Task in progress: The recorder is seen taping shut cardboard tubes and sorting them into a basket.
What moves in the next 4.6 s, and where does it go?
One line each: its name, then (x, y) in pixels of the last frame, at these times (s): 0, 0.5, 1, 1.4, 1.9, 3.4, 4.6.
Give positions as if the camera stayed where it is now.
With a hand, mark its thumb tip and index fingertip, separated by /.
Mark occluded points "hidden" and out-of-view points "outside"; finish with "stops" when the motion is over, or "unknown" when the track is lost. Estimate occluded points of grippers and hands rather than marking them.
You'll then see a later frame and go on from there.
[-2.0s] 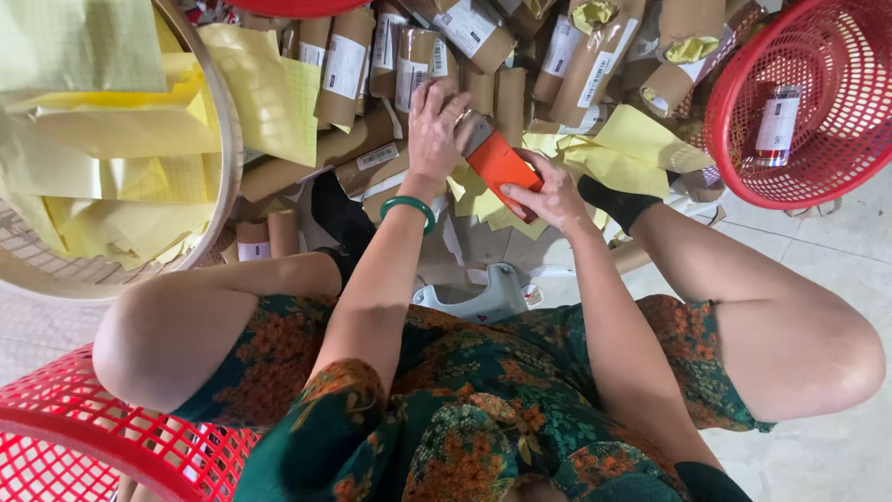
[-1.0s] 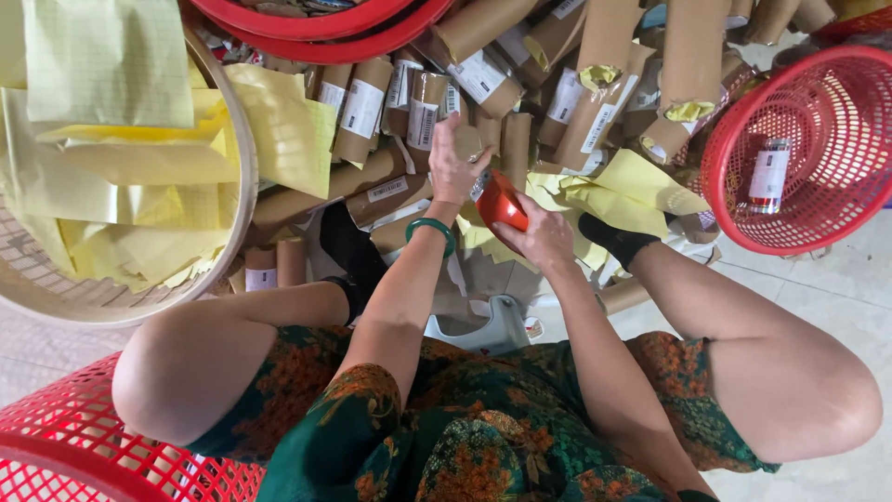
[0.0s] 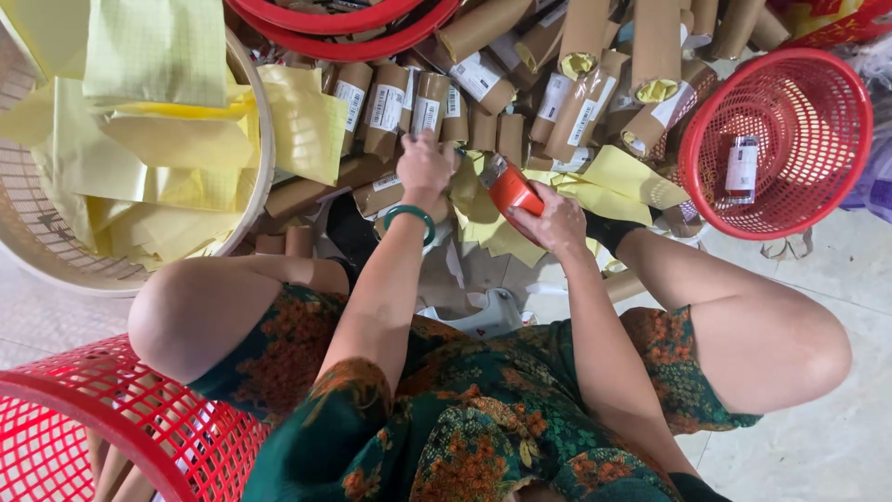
orange tape dispenser: (510, 190) (532, 193) (539, 190) (509, 143) (513, 141) (547, 143) (544, 146)
short cardboard tube with white label: (435, 202) (443, 193) hidden hidden hidden (477, 133) (480, 167)
round cardboard end cap: hidden hidden hidden outside (423, 32) hidden (479, 115)
left hand: (448, 141)/(425, 132) (437, 185)/(409, 190) (418, 90)/(416, 73) (418, 23)/outside (410, 35)/(403, 27) (483, 168)/(479, 167) (475, 110)/(468, 105)
right hand: (509, 212)/(530, 183) (524, 210)/(544, 187) (535, 206)/(556, 181) (516, 168)/(530, 138) (519, 166)/(536, 136) (549, 160)/(563, 135) (546, 166)/(560, 143)

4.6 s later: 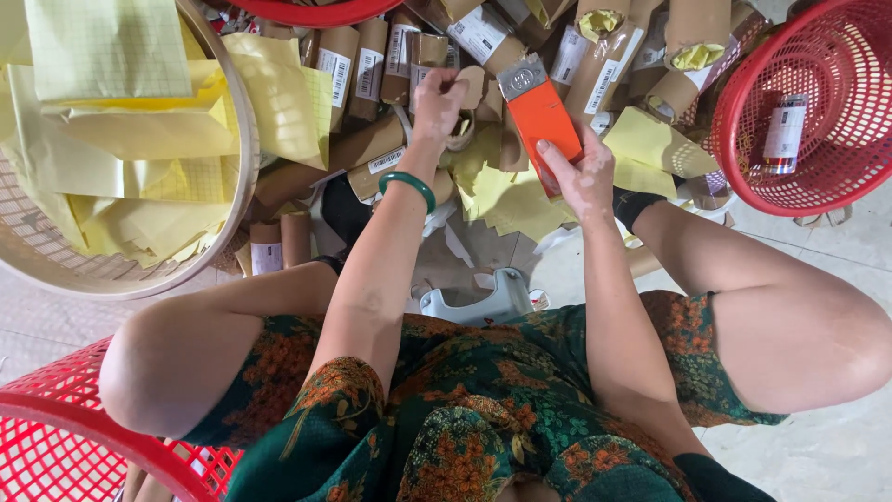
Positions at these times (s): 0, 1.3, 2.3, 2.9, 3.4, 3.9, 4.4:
orange tape dispenser: (539, 120) (532, 130) (529, 142) (525, 145) (517, 143) (563, 143) (569, 147)
short cardboard tube with white label: (457, 135) (457, 135) (451, 129) (466, 172) (466, 172) (486, 172) (481, 126)
round cardboard end cap: (470, 86) (447, 114) (425, 96) (420, 91) (443, 123) (480, 126) hidden
left hand: (465, 81)/(458, 75) (447, 134)/(449, 118) (430, 112)/(427, 115) (427, 105)/(422, 102) (437, 129)/(427, 102) (481, 169)/(485, 129) (479, 180)/(485, 163)
right hand: (542, 143)/(558, 116) (535, 151)/(554, 122) (529, 159)/(548, 132) (527, 162)/(544, 138) (518, 158)/(535, 140) (565, 149)/(578, 138) (568, 151)/(585, 140)

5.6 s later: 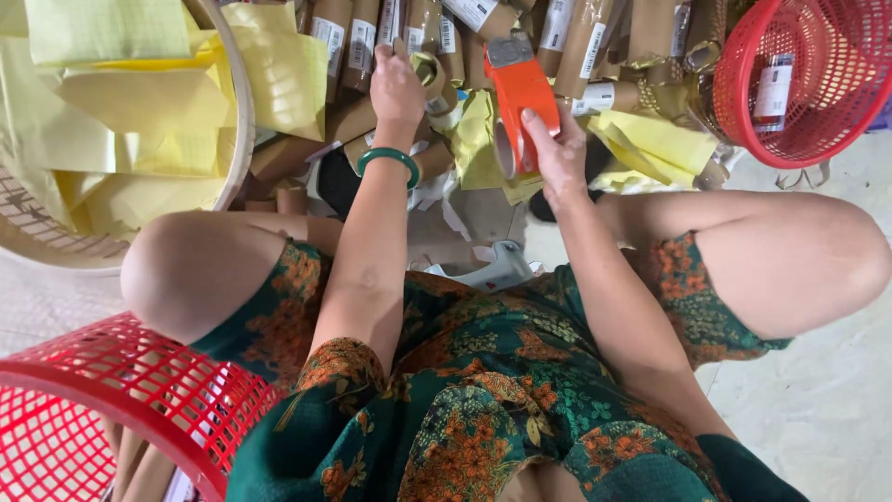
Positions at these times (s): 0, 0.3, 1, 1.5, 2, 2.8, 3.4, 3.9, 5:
orange tape dispenser: (521, 100) (473, 70) (491, 97) (484, 133) (483, 137) (489, 134) (485, 139) (485, 141) (470, 143)
short cardboard tube with white label: (436, 89) (402, 83) (424, 117) (415, 121) (418, 124) (410, 113) (429, 109) (420, 115) (420, 115)
round cardboard end cap: hidden hidden hidden (399, 88) hidden hidden (402, 83) (401, 80) (426, 100)
left hand: (406, 72)/(405, 65) (376, 66)/(377, 58) (410, 105)/(410, 98) (415, 108)/(405, 94) (407, 115)/(411, 109) (402, 112)/(392, 101) (420, 99)/(407, 91) (386, 87)/(370, 65) (421, 84)/(427, 94)
right hand: (528, 114)/(534, 100) (488, 89)/(486, 71) (498, 117)/(502, 105) (489, 147)/(502, 127) (486, 151)/(503, 132) (491, 150)/(505, 130) (489, 151)/(504, 131) (488, 152)/(504, 133) (479, 174)/(489, 134)

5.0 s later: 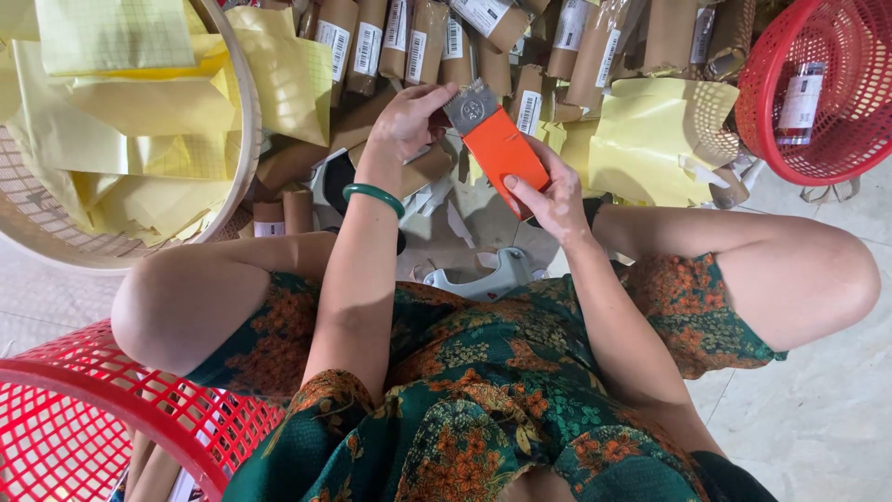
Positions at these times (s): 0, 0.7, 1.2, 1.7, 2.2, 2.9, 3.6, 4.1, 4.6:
orange tape dispenser: (499, 146) (529, 168) (491, 176) (529, 148) (539, 136) (533, 131) stops
short cardboard tube with white label: (443, 123) (443, 123) (458, 130) (434, 105) (438, 103) (443, 104) (446, 110) stops
left hand: (449, 84)/(454, 94) (422, 83)/(418, 83) (469, 143)/(452, 109) (419, 114)/(419, 103) (430, 93)/(420, 93) (428, 87)/(428, 87) (436, 99)/(427, 85) (427, 95)/(429, 98) (430, 97)/(431, 100)
right hand: (507, 179)/(518, 138) (539, 191)/(545, 157) (487, 202)/(506, 171) (548, 175)/(549, 140) (564, 163)/(567, 126) (555, 158)/(559, 121) stops

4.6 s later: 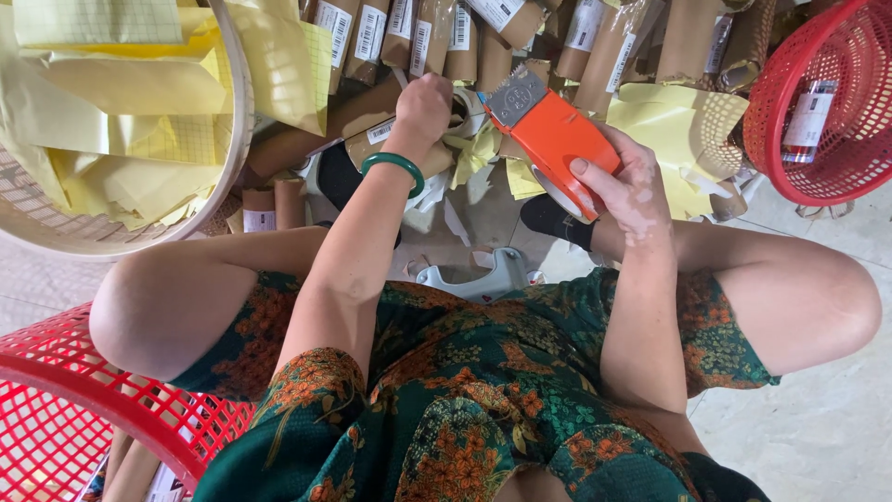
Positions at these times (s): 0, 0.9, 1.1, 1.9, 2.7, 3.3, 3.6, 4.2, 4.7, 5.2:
orange tape dispenser: (555, 138) (557, 136) (562, 137) (545, 164) (502, 160) (502, 162) (512, 150) (531, 146) (537, 159) (495, 152)
round cardboard end cap: hidden hidden hidden (448, 95) (448, 114) (458, 109) (460, 107) (449, 104) stops
left hand: (443, 94)/(444, 97) (448, 86)/(451, 64) (465, 58)/(463, 79) (446, 78)/(445, 80) (450, 106)/(438, 91) (470, 134)/(452, 85) (457, 135)/(462, 89) (450, 112)/(449, 61) (412, 64)/(413, 71) (421, 90)/(394, 74)
right hand: (575, 165)/(581, 125) (577, 168)/(582, 127) (588, 171)/(589, 126) (565, 189)/(569, 149) (503, 182)/(522, 149) (499, 183)/(516, 151) (496, 190)/(511, 141) (541, 173)/(550, 135) (553, 183)/(556, 139) (498, 174)/(512, 136)

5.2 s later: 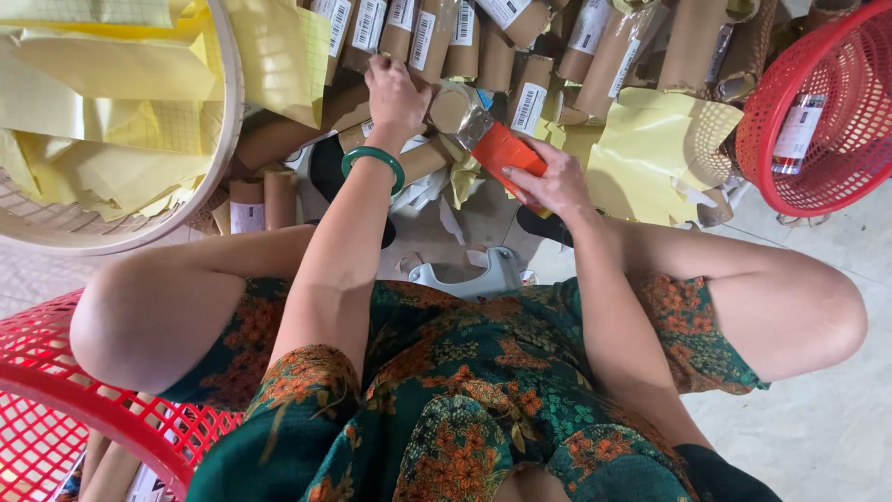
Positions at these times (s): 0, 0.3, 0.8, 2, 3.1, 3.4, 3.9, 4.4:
orange tape dispenser: (502, 152) (501, 155) (525, 157) (504, 155) (598, 96) (594, 100) (616, 111) (611, 116)
short cardboard tube with white label: (454, 112) (460, 111) (452, 106) (468, 109) (508, 117) (497, 114) (520, 85) hidden
left hand: (426, 86)/(399, 68) (468, 123)/(455, 81) (455, 121)/(460, 49) (488, 104)/(470, 76) (456, 55)/(426, 61) (460, 69)/(439, 76) (527, 123)/(517, 98) (470, 33)/(463, 28)
right hand: (504, 174)/(519, 136) (499, 176)/(514, 133) (528, 182)/(542, 142) (506, 177)/(519, 142) (588, 120)/(602, 111) (586, 129)/(592, 120) (625, 135)/(624, 125) (627, 135)/(623, 124)

